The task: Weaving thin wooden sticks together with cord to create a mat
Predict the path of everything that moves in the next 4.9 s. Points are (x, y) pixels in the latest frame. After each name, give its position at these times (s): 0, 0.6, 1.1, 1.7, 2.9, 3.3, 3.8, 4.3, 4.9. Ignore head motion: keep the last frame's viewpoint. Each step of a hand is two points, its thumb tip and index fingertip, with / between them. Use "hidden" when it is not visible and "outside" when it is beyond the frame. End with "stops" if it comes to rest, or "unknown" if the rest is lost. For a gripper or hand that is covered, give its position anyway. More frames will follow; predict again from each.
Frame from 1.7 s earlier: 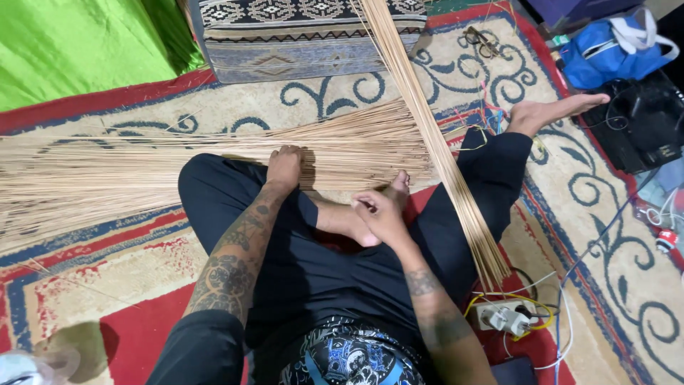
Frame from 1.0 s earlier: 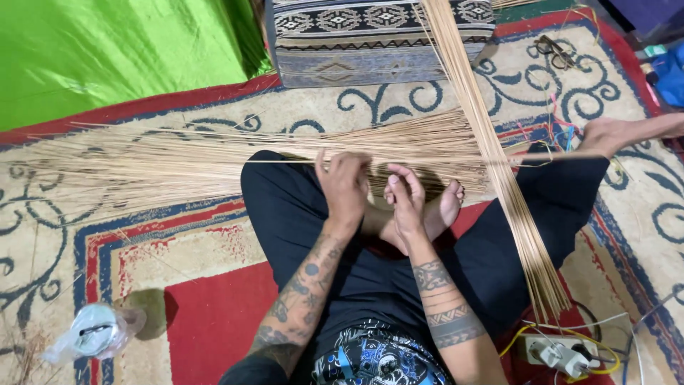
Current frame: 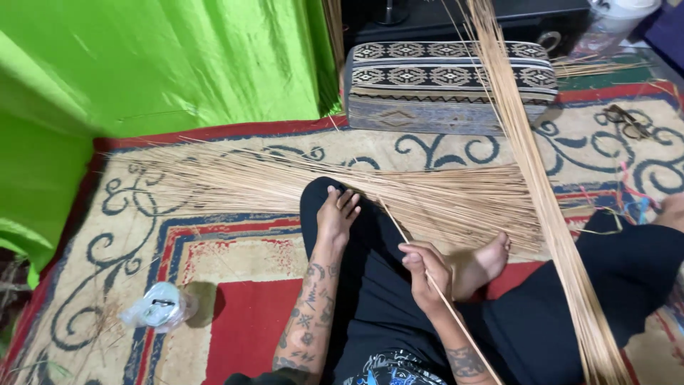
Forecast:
thin wooden stick: (449, 306) (417, 311) (419, 317) (430, 329) (449, 330) (449, 329) (433, 333) stops
left hand: (331, 188)/(339, 193) (367, 202)/(369, 197) (367, 193)/(376, 188) (388, 203)/(410, 198) (389, 207)/(395, 203) (391, 212)/(394, 211) (382, 211)/(392, 211) (382, 210)/(389, 216) (384, 210)/(397, 212)
right hand: (412, 250)/(398, 247) (399, 269)/(404, 286) (394, 260)/(386, 253) (405, 270)/(392, 250) (406, 255)/(399, 250) (404, 250)/(398, 248) (390, 257)/(383, 248) (394, 262)/(387, 261) (400, 263)/(390, 260)

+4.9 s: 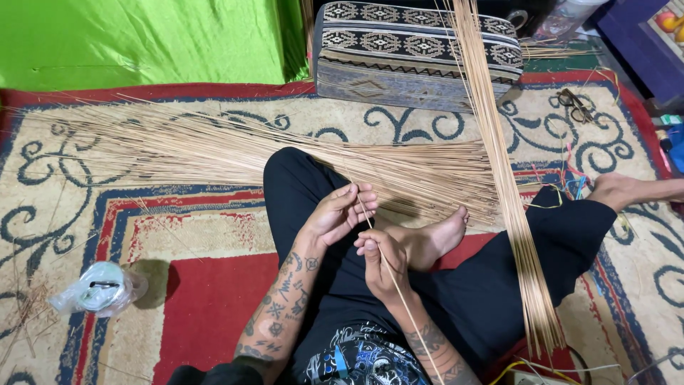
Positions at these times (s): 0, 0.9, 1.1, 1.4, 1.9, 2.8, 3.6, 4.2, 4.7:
thin wooden stick: (406, 306) (407, 292) (429, 279) (450, 167) (482, 153) (546, 175) (489, 163) (475, 158) (441, 152)
left hand: (354, 185)/(367, 188) (340, 175)/(353, 179) (342, 177)/(354, 177) (334, 172)/(342, 164) (381, 131)/(386, 120) (385, 130)/(389, 122) (367, 129)/(370, 119) (382, 137)/(389, 125) (387, 141)/(394, 128)
right hand: (372, 239)/(361, 237) (369, 238)/(358, 234) (381, 227)/(371, 222) (405, 170)/(403, 164) (443, 138)/(437, 133) (477, 155)/(473, 143) (480, 158)/(477, 159) (464, 155)/(464, 148) (464, 157)/(466, 150)

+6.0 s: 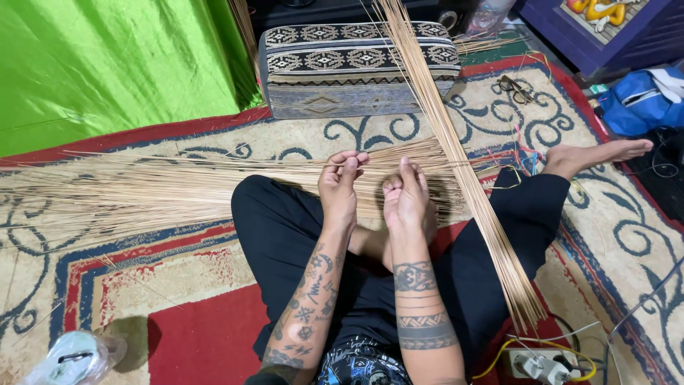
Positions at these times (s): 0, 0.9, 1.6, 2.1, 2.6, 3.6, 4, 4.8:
thin wooden stick: (385, 165) (376, 175) (370, 181) (360, 181) (372, 183) (443, 217) (416, 214) (448, 208)
left hand: (354, 159)/(353, 152) (343, 166)/(348, 160) (295, 166)/(315, 162) (290, 171)/(317, 165) (310, 173)/(339, 170) (346, 177)/(349, 206) (333, 173)/(335, 199) (291, 170)/(294, 197)
right hand: (404, 159)/(407, 166) (400, 168)/(395, 170) (432, 167)/(420, 171) (401, 169)/(388, 173) (397, 174)/(385, 173) (430, 186)/(419, 207) (437, 188)/(428, 210) (480, 189)/(469, 210)

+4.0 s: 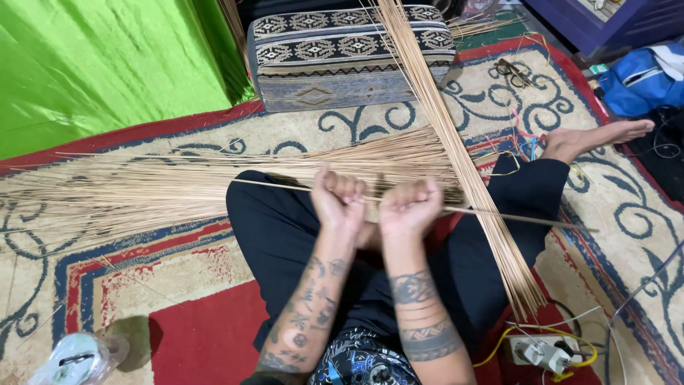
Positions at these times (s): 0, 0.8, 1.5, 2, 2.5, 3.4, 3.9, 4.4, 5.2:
thin wooden stick: (411, 203) (444, 197) (395, 203) (403, 202) (408, 201) (385, 196) (388, 195) (365, 189) (477, 126)
left hand: (326, 165)/(329, 191) (283, 162)/(288, 190) (321, 168)/(321, 191) (293, 166)/(294, 190) (273, 166)/(277, 190) (288, 168)/(290, 192) (287, 165)/(290, 188) (290, 169)/(291, 194) (335, 182)/(329, 179)
right hand: (433, 176)/(425, 199) (476, 176)/(466, 197) (423, 177)/(415, 199) (446, 177)/(436, 201) (474, 183)/(463, 203) (451, 179)/(443, 199) (469, 184)/(461, 201) (446, 186)/(444, 193) (507, 231)/(497, 230)

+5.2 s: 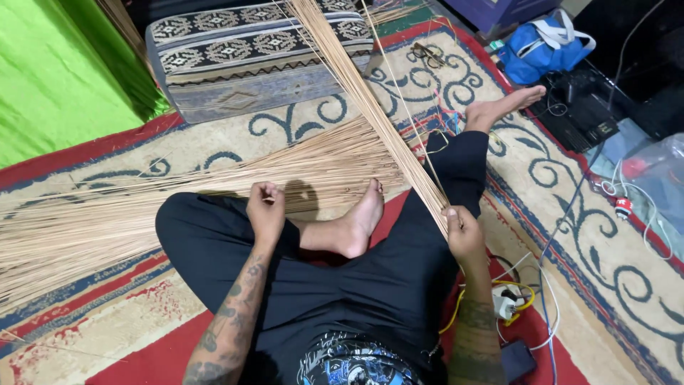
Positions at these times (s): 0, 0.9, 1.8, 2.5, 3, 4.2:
thin wooden stick: hidden hidden (272, 179) (200, 190) (184, 215) (216, 206)
left hand: (279, 190)/(272, 188) (244, 183)/(249, 181) (251, 184)/(251, 181) (247, 185)/(244, 176) (257, 206)/(265, 197) (271, 208)/(271, 199)
right hand: (450, 207)/(442, 207) (388, 210)/(394, 198) (311, 168)/(307, 167) (304, 183)/(294, 172) (293, 199)/(288, 186) (275, 208)/(283, 203)

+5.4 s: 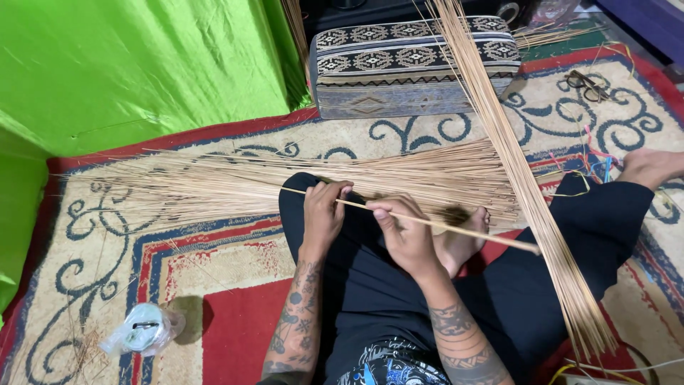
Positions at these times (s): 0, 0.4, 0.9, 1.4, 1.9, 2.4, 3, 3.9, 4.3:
thin wooden stick: (363, 206) (429, 229) (438, 204) (483, 176) (506, 195) (493, 195) (462, 188) (447, 213) (402, 242)
left hand: (350, 190)/(354, 187) (347, 183)/(351, 186) (363, 188)/(361, 197) (375, 208)/(376, 207) (403, 227)/(409, 213) (394, 247)/(385, 237) (405, 215)/(405, 202) (396, 229)/(398, 217) (419, 243)/(418, 239)
right hand: (376, 208)/(369, 204) (380, 211)/(370, 203) (382, 200)/(380, 193) (426, 188)/(417, 186) (518, 186)/(505, 190) (507, 182)/(493, 186) (453, 183)/(442, 185) (504, 196)/(503, 188) (494, 192)/(496, 185)

